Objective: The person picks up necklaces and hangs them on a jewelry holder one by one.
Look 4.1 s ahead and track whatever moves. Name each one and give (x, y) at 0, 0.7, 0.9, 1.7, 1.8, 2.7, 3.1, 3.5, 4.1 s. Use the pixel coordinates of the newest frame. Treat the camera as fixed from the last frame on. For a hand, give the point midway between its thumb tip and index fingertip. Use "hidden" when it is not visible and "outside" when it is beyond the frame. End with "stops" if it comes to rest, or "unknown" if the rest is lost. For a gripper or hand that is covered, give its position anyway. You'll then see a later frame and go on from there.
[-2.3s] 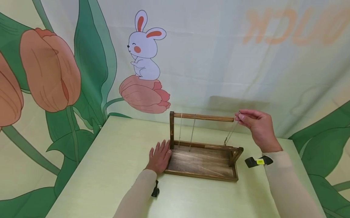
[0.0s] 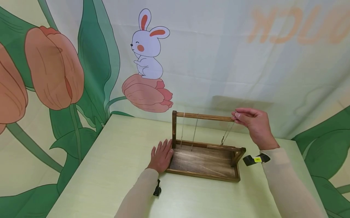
thin gold chain necklace: (227, 130) (225, 130) (225, 130) (222, 130) (222, 130) (219, 129) (216, 130) (215, 129) (212, 130)
right hand: (224, 112) (222, 112) (221, 112) (218, 112) (218, 112) (214, 112) (212, 112) (210, 113) (207, 112)

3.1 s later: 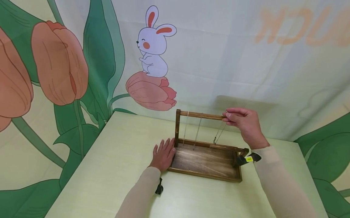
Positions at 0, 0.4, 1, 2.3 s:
thin gold chain necklace: (220, 130) (218, 129) (215, 129) (212, 131)
right hand: (216, 112) (214, 112) (211, 112) (207, 114)

